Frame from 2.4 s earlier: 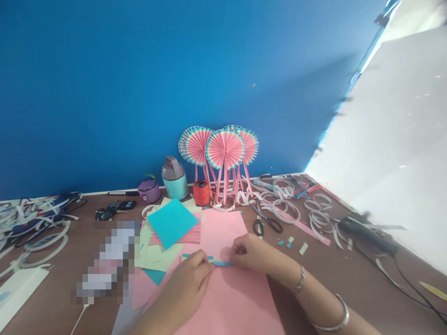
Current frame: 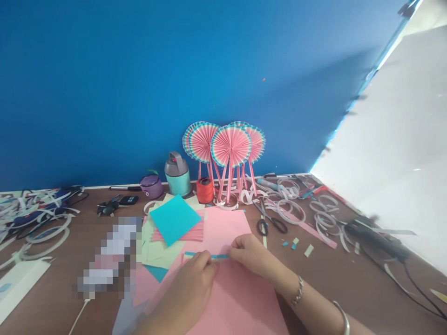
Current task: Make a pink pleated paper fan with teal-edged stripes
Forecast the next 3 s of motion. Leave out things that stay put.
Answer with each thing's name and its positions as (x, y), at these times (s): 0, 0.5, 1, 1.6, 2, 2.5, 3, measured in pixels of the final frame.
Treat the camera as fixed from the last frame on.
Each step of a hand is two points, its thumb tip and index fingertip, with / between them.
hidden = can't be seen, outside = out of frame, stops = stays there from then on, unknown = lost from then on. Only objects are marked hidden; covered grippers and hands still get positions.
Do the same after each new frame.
left hand: (211, 271)/(219, 281) (209, 272)/(217, 280) (211, 271)/(219, 279) (210, 272)/(219, 278) (210, 272)/(219, 280) (209, 271)/(218, 277) (211, 277)/(219, 272)

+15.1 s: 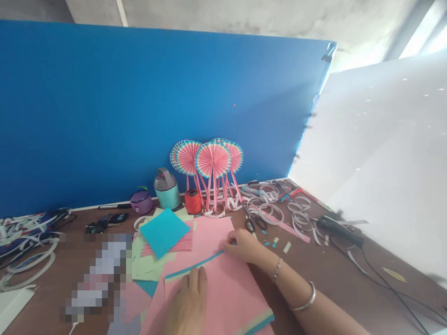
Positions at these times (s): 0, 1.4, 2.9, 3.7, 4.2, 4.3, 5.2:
teal square paper sheet: (164, 233) (170, 236) (152, 303) stops
pale green square paper sheet: hidden hidden (213, 248) (181, 219) (183, 211) (190, 216) (179, 212)
black-handled scissors: (251, 218) (251, 218) hidden (250, 219) (252, 223) (252, 222) (235, 224)
left hand: (190, 299)/(204, 276) (173, 216)/(176, 216) (190, 236)/(191, 227) (166, 232)/(167, 228) (170, 233)/(171, 226) (174, 235)/(174, 225) (173, 234)/(172, 223)
right hand: (223, 246)/(229, 251) (237, 226)/(233, 227) (245, 219)/(242, 217) (259, 227)/(259, 222) (262, 232)/(260, 229) (263, 232)/(260, 228) (237, 229)/(236, 227)

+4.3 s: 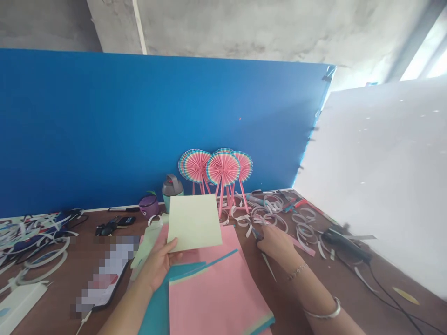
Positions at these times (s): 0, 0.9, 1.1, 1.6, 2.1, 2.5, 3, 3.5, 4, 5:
pale green square paper sheet: (195, 222) (185, 217) (183, 218) (185, 217) (185, 219) stops
black-handled scissors: (256, 232) (239, 232) (253, 225) (230, 240) (226, 239) stops
right hand: (267, 242)/(264, 238) (241, 238)/(239, 236) (254, 229)/(252, 219) (224, 245)/(225, 244) stops

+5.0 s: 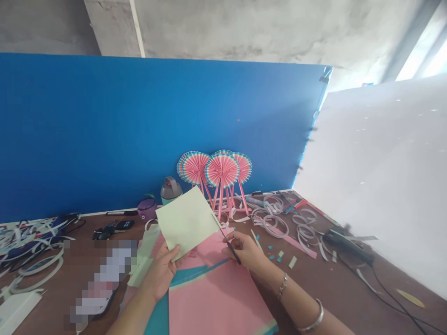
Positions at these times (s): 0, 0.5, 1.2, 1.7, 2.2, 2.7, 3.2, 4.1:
pale green square paper sheet: (187, 222) (187, 223) (193, 224) (194, 224) (194, 224) (194, 224) (194, 224) (201, 230)
left hand: (182, 244)/(180, 231) (181, 245)/(180, 232) (186, 245)/(185, 233) (186, 245)/(185, 232) (186, 245)/(186, 233) (187, 245)/(186, 233) (186, 245)/(185, 233) (190, 250)/(191, 235)
right hand: (221, 251)/(225, 245) (220, 250)/(225, 245) (223, 247)/(225, 237) (222, 246)/(226, 244) (222, 247)/(227, 243) (223, 246)/(226, 243) (224, 246)/(227, 242) (228, 243)/(231, 229)

